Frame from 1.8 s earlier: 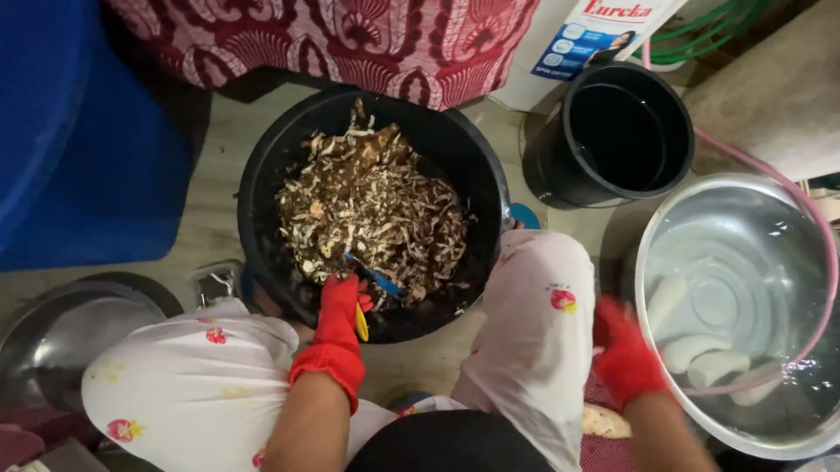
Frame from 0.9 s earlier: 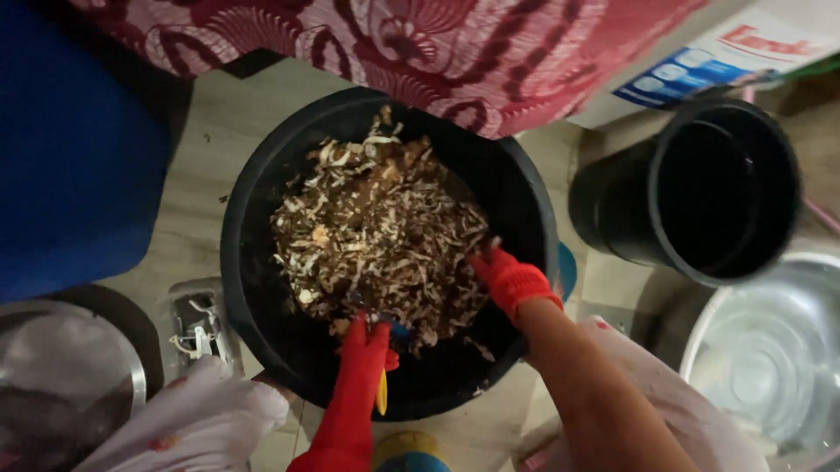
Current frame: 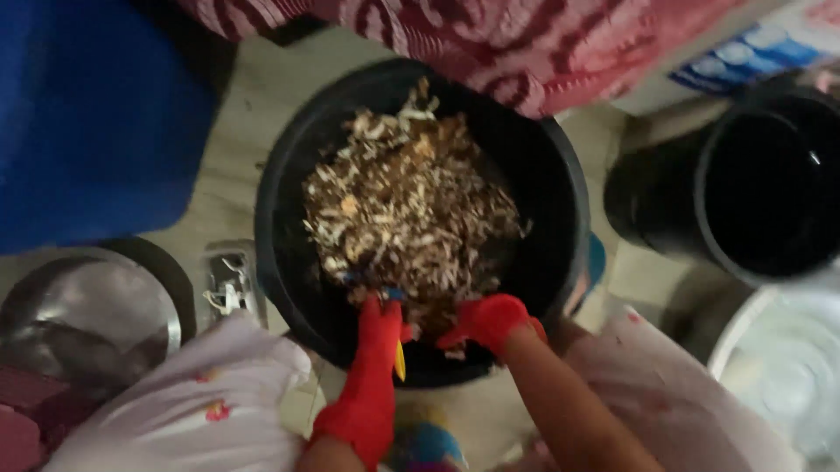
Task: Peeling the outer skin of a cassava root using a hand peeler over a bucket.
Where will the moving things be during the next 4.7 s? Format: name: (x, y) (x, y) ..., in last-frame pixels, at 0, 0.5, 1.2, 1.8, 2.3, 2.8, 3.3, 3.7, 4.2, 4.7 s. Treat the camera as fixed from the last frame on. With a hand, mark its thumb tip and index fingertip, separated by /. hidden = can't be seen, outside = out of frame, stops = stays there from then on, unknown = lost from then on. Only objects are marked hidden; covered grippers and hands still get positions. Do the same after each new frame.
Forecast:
blue hand peeler: (390, 295) (390, 295) (379, 284) (384, 259) (428, 255) (422, 300) (416, 240) (393, 223) (392, 212) (389, 214)
yellow-handled knife: (399, 350) (383, 320) (410, 316) stops
cassava root: hidden (474, 295) (447, 266) (458, 259) (478, 311) (476, 334) (466, 318) (463, 326) (468, 300) (471, 295)
left hand: (393, 296)/(375, 291) (386, 236)/(369, 221) (361, 259)/(347, 264) (353, 201)/(355, 190) (435, 275)/(420, 249) (430, 315)/(409, 274) (410, 249)/(390, 229) (383, 238)/(373, 223) (385, 226)/(372, 219) (387, 228)/(401, 244)
right hand: (430, 346)/(462, 325) (473, 336)/(481, 304) (441, 287)/(467, 276) (469, 273)/(463, 270) (498, 321)/(472, 281) (505, 312)/(463, 323) (498, 317)/(468, 325) (495, 307)/(458, 332) (498, 289)/(458, 317) (508, 291)/(464, 318)

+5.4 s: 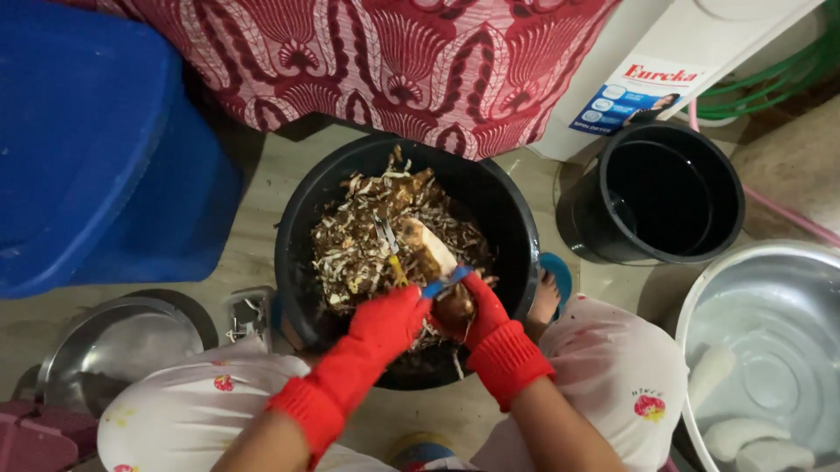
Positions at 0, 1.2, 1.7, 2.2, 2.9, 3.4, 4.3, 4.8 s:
blue hand peeler: (440, 285) (386, 237) (426, 261) (429, 258) (401, 235) (403, 240) (420, 270) (441, 275)
cassava root: (437, 269) (436, 276) (443, 275) (452, 272) (446, 274) (453, 277) (451, 265) (459, 267)
left hand: (431, 304)/(412, 310) (388, 259)/(375, 258) (418, 279)/(404, 275) (422, 276)/(412, 263) (398, 252)/(385, 262) (397, 258)/(385, 264) (415, 281)/(399, 274) (432, 296)/(419, 300)
right hand: (459, 270)/(443, 282) (456, 277)/(445, 291) (458, 270)/(445, 280) (464, 269)/(450, 278) (470, 271)/(441, 286) (472, 275)/(450, 282) (470, 264)/(446, 278) (483, 266)/(456, 280)

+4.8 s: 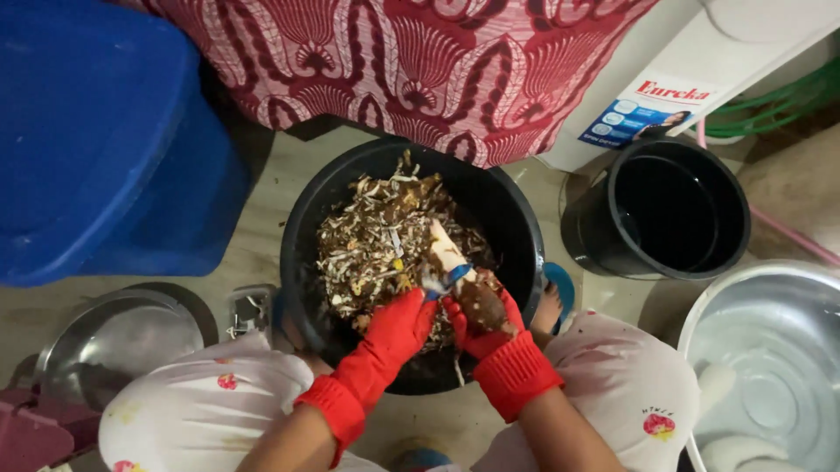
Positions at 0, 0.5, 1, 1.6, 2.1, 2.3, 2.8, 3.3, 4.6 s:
blue hand peeler: (445, 282) (401, 241) (425, 270) (417, 258) (399, 242) (386, 233) (412, 241) (427, 267) (440, 279)
cassava root: (463, 275) (454, 292) (447, 284) (447, 285) (439, 284) (446, 284) (454, 286) (459, 282) (471, 276)
left hand: (435, 303)/(422, 307) (420, 235)/(421, 244) (420, 297)/(409, 292) (413, 299)/(404, 301) (390, 264)/(384, 250) (378, 265)/(366, 254) (406, 268)/(396, 255) (424, 280)/(413, 274) (435, 298)/(426, 285)
right hand: (488, 275)/(460, 288) (472, 287)/(441, 299) (451, 286)/(455, 270) (450, 299)/(454, 270) (454, 313)/(452, 276) (460, 305)/(447, 274) (468, 284)/(450, 294) (477, 276)/(451, 289) (504, 274)/(463, 285)

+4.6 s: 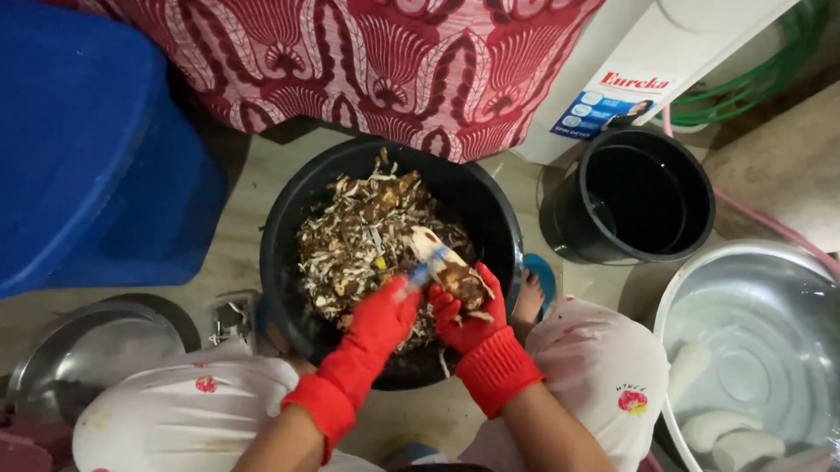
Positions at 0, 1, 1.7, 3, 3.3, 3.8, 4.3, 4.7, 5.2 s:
blue hand peeler: (420, 274) (395, 223) (395, 241) (406, 269) (406, 271) (418, 283) (401, 257) (384, 244) (398, 347)
cassava root: (449, 269) (424, 272) (429, 288) (433, 300) (436, 298) (430, 295) (431, 297) (422, 292) (433, 257)
left hand: (416, 293)/(407, 281) (406, 246)/(392, 233) (396, 258)/(379, 251) (403, 274)/(392, 275) (402, 293)/(393, 275) (402, 298)/(398, 284) (396, 277)/(384, 269) (381, 272)/(368, 259) (389, 292)/(408, 330)
right hand: (480, 264)/(442, 278) (396, 299)/(411, 271) (423, 317)/(436, 294) (410, 303)/(419, 291) (413, 302)/(415, 293) (414, 301)/(412, 281) (406, 323)/(415, 276) (419, 313)/(421, 280) (414, 274)/(423, 243)

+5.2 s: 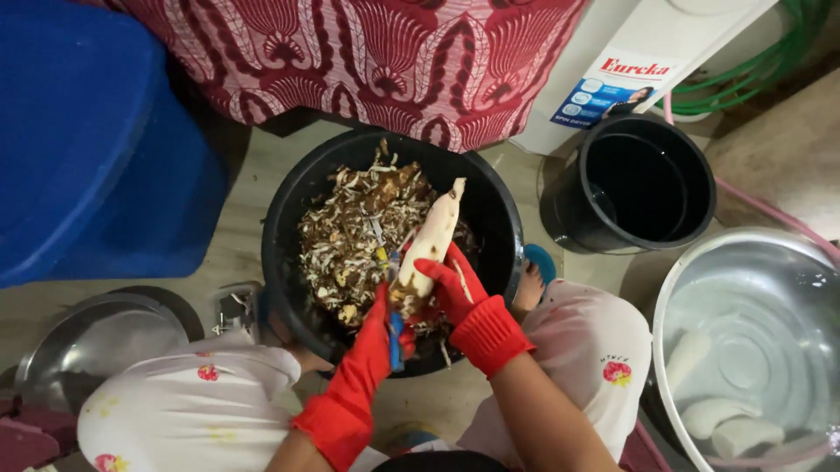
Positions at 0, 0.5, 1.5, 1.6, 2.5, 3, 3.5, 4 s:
blue hand peeler: (395, 337) (329, 228) (409, 259) (386, 233) (382, 232) (389, 233) stops
cassava root: (428, 246) (397, 255) (420, 270) (417, 273) (423, 269) (427, 268) (439, 281) (447, 286)
left hand: (385, 282)/(405, 320) (351, 220)/(338, 229) (396, 278)/(385, 276) (378, 251)/(367, 242) (383, 253)/(368, 254) (389, 247)/(374, 244) (388, 245)/(373, 242) (393, 248)/(378, 247)
right hand: (409, 263)/(418, 232) (404, 284)/(415, 250) (404, 299)/(417, 264) (407, 304)/(422, 260) (436, 285)/(437, 270) (427, 283)/(433, 267) (432, 301)/(440, 283) (448, 276)/(440, 286)

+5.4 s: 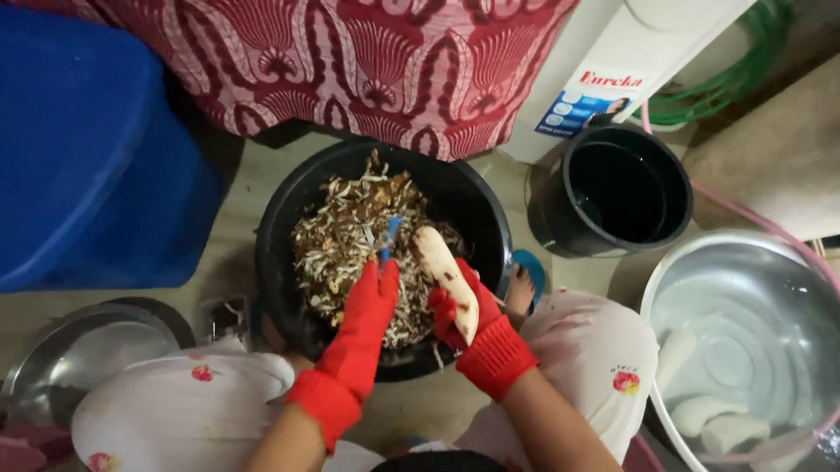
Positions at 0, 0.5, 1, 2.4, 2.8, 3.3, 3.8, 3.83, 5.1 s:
blue hand peeler: (388, 241) (396, 254) (383, 246) (409, 268) (383, 241) (373, 242) (381, 244) (387, 245) (372, 238)
cassava root: (448, 279) (444, 276) (432, 285) (436, 292) (435, 289) (433, 285) (439, 284) (440, 279) (422, 296)
left hand: (393, 265)/(383, 264) (386, 275)/(389, 272) (398, 238)/(399, 249) (403, 290)/(393, 289) (383, 261)/(368, 259) (378, 260)/(363, 264) (382, 265)/(368, 265) (389, 274)/(375, 274) (372, 257)/(359, 255)
right hand: (440, 281)/(421, 300) (460, 262)/(446, 282) (431, 281)/(423, 281) (419, 290)/(419, 297) (426, 279)/(419, 294) (435, 271)/(414, 299) (450, 261)/(421, 282) (450, 261)/(421, 281) (407, 296)/(413, 261)

